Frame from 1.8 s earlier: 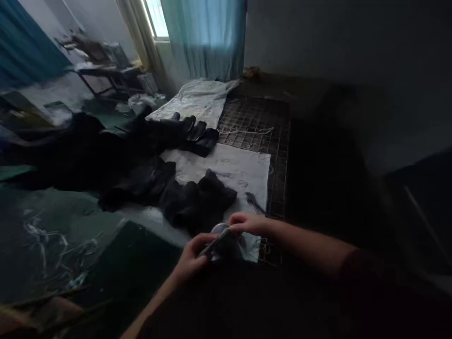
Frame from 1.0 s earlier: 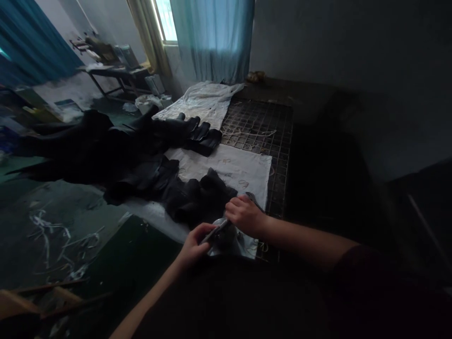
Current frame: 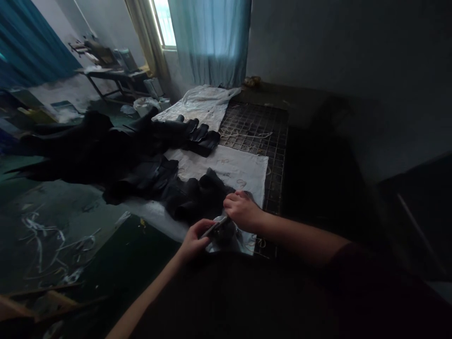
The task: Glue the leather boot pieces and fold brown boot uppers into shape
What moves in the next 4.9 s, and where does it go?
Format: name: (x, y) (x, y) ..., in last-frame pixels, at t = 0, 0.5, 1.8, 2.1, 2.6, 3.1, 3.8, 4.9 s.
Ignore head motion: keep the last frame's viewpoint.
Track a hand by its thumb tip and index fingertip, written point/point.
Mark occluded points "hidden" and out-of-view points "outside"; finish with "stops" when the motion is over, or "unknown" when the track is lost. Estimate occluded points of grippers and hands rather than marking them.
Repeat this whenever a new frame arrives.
small metal nozzle: hidden hidden hidden hidden hidden hidden (253, 210) (275, 253)
left hand: (215, 238)/(218, 226) (216, 238)/(218, 225) (217, 236)/(222, 223) (216, 235)/(220, 221) (219, 233)/(222, 219) (219, 232)/(220, 220) (207, 211)/(215, 210) (274, 260)/(276, 260)
right hand: (227, 212)/(228, 215) (226, 210)/(226, 212) (231, 209)/(230, 213) (231, 209)/(231, 211) (235, 205)/(235, 207) (250, 195)/(250, 198) (250, 214)/(249, 209) (278, 256)/(276, 248)

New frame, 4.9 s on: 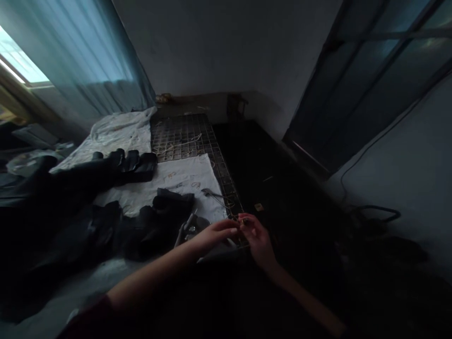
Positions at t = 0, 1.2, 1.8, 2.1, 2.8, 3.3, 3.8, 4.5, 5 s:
metal spray gun with cup: (194, 229) (197, 221) (193, 214) stops
small metal nozzle: (240, 223) (219, 216) (247, 235) hidden hidden hidden outside (393, 270) (394, 271)
thin tool with green handle: hidden hidden hidden hidden hidden outside outside outside (415, 304)
left hand: (240, 228)/(244, 228) (191, 222)/(188, 208) (250, 236)/(252, 243) unknown
right hand: (242, 223)/(240, 220) (216, 217)/(217, 217) (249, 237)/(242, 227) (300, 248)/(294, 227) unknown

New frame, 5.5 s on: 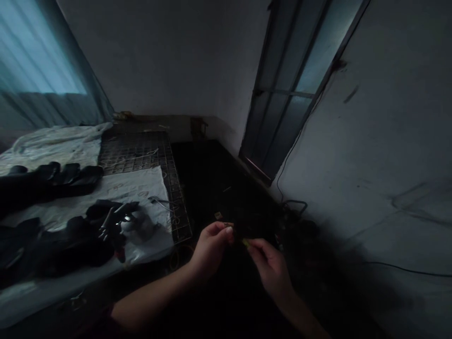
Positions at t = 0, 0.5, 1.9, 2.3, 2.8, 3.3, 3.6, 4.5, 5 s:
small metal nozzle: (231, 227) (225, 220) (226, 221) (226, 218) (228, 214) (232, 215) (234, 220) (239, 233) (243, 239)
thin tool with green handle: (245, 242) (252, 245) (254, 242) (252, 239) (254, 237) (254, 236) (252, 236) (264, 249) (271, 253)
left hand: (234, 229)/(230, 230) (224, 219)/(225, 222) (226, 218)/(226, 222) (227, 215)/(224, 222) (228, 212)/(227, 215) (232, 213)/(230, 221) (235, 216)/(231, 228) (242, 228)/(231, 238) (247, 233)/(234, 242)
right hand: (249, 246)/(242, 245) (258, 249)/(251, 249) (261, 248)/(253, 243) (259, 246)/(251, 239) (260, 243)/(253, 237) (260, 242)/(253, 235) (259, 241)/(251, 237) (268, 250)/(262, 252) (273, 253)/(266, 257)

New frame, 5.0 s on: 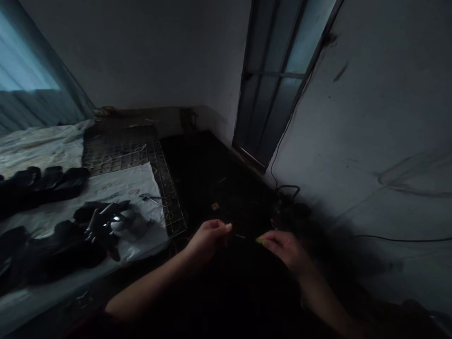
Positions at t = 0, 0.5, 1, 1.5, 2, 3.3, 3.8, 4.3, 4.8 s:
small metal nozzle: (230, 230) (234, 234) (237, 236) (237, 225) (220, 203) (224, 214) (225, 210) (219, 209) (218, 208)
thin tool with green handle: (258, 240) (262, 236) (262, 234) (250, 235) (250, 228) (249, 230) (249, 230) (249, 222) (241, 226)
left hand: (234, 224)/(223, 233) (238, 229)/(228, 235) (241, 234)/(239, 234) (236, 224)/(233, 221) (223, 198)/(220, 206) (229, 210)/(224, 217) (228, 204)/(226, 214) (219, 207)/(220, 210) (217, 205)/(219, 210)
right hand: (260, 240)/(255, 245) (263, 235)/(260, 238) (264, 235)/(259, 238) (251, 234)/(251, 240) (252, 234)/(248, 231) (253, 234)/(247, 230) (253, 234)/(248, 230) (252, 228)/(248, 224) (245, 232)/(239, 227)

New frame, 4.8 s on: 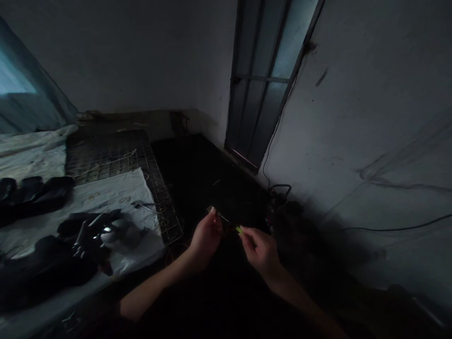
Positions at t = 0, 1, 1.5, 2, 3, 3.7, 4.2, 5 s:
small metal nozzle: (215, 212) (226, 232) (224, 225) (219, 220) (231, 235) (222, 217) (225, 227) (228, 218)
thin tool with green handle: (239, 229) (252, 237) (247, 254) (247, 241) (249, 245) (248, 236) (247, 238) (246, 219)
left hand: (214, 209)/(216, 213) (230, 227)/(224, 234) (227, 222)/(221, 228) (222, 216)/(213, 227) (232, 233)/(227, 235) (223, 213)/(217, 222) (226, 223)/(224, 228) (226, 218)/(226, 219)
right hand: (243, 235)/(237, 230) (255, 237)/(249, 239) (249, 253)/(249, 260) (252, 245)/(245, 241) (253, 246)/(247, 247) (254, 241)/(245, 236) (250, 239)/(244, 239) (239, 223)/(234, 226)

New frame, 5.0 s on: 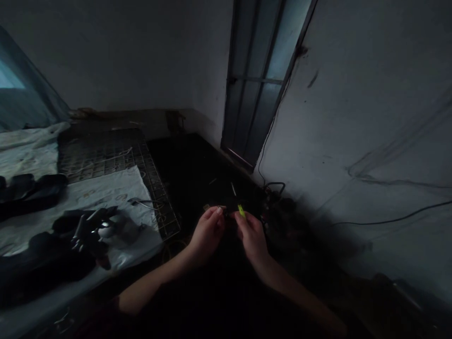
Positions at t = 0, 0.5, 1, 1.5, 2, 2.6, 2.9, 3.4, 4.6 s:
small metal nozzle: (224, 209) (228, 215) (228, 214) (212, 205) (210, 206) (211, 208) (211, 208) (211, 208) (218, 211)
thin tool with green handle: (241, 210) (237, 213) (238, 215) (247, 212) (252, 214) (251, 211) (254, 213) (250, 217) (235, 227)
left hand: (222, 208)/(222, 211) (228, 217)/(226, 214) (226, 217)/(225, 214) (211, 202)/(212, 205) (209, 202)/(214, 208) (210, 203)/(214, 210) (210, 204)/(215, 211) (210, 203)/(214, 210) (219, 209)/(218, 211)
right hand: (234, 213)/(230, 217) (230, 219)/(230, 223) (234, 227)/(235, 227) (241, 218)/(241, 222) (246, 218)/(250, 223) (246, 214)/(245, 222) (246, 217)/(250, 224) (246, 221)/(244, 212) (238, 231)/(232, 228)

